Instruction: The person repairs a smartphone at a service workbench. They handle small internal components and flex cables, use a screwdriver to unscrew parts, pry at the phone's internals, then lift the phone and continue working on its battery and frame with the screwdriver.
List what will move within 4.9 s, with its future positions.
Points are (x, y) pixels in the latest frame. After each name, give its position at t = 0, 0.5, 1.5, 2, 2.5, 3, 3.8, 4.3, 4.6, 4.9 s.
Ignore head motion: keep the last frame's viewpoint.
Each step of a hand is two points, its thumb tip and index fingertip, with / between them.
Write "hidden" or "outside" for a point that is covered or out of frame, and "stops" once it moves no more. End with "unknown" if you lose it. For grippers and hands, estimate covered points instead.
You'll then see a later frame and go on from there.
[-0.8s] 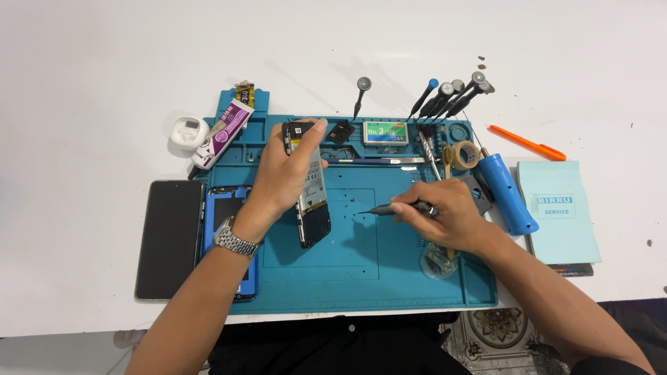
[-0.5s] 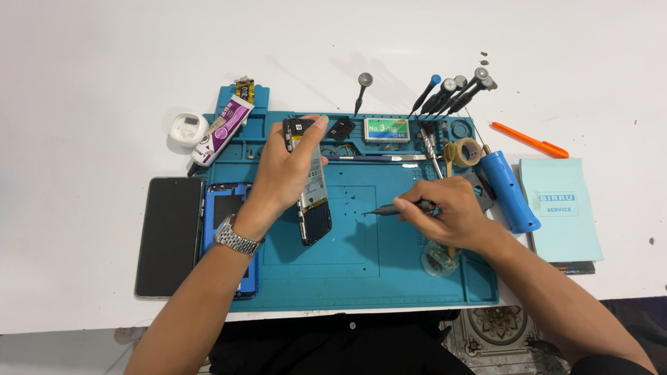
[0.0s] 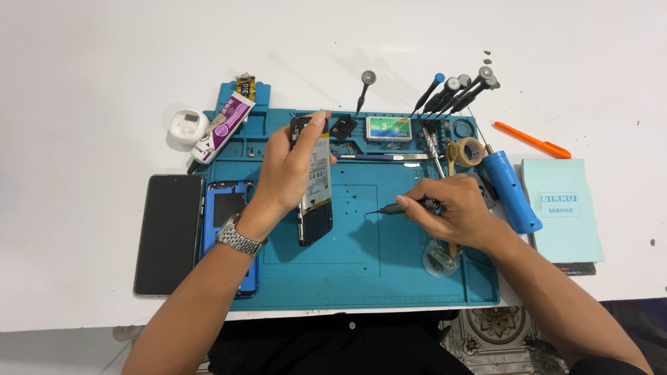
opened smartphone with exposed battery: (314, 182) (310, 180) (317, 186) (317, 186) (318, 188) (321, 192) stops
dark gray precision screwdriver: (410, 207) (405, 191) (425, 169) (424, 163) (416, 171) (406, 171) (407, 169) (412, 162) stops
left hand: (319, 120)/(332, 125) (316, 110)/(338, 123) (335, 131)/(361, 138) (338, 137)/(358, 149) (332, 132)/(359, 141) (336, 135)/(363, 154) (337, 135)/(364, 153) (339, 143)/(363, 141) (344, 149)/(367, 143) (344, 148)/(366, 138)
right hand: (401, 202)/(407, 207) (405, 199)/(400, 182) (422, 175)/(422, 153) (429, 169)/(427, 150) (419, 178)/(417, 157) (410, 178)/(406, 160) (413, 174)/(408, 158) (418, 165)/(413, 151) stops

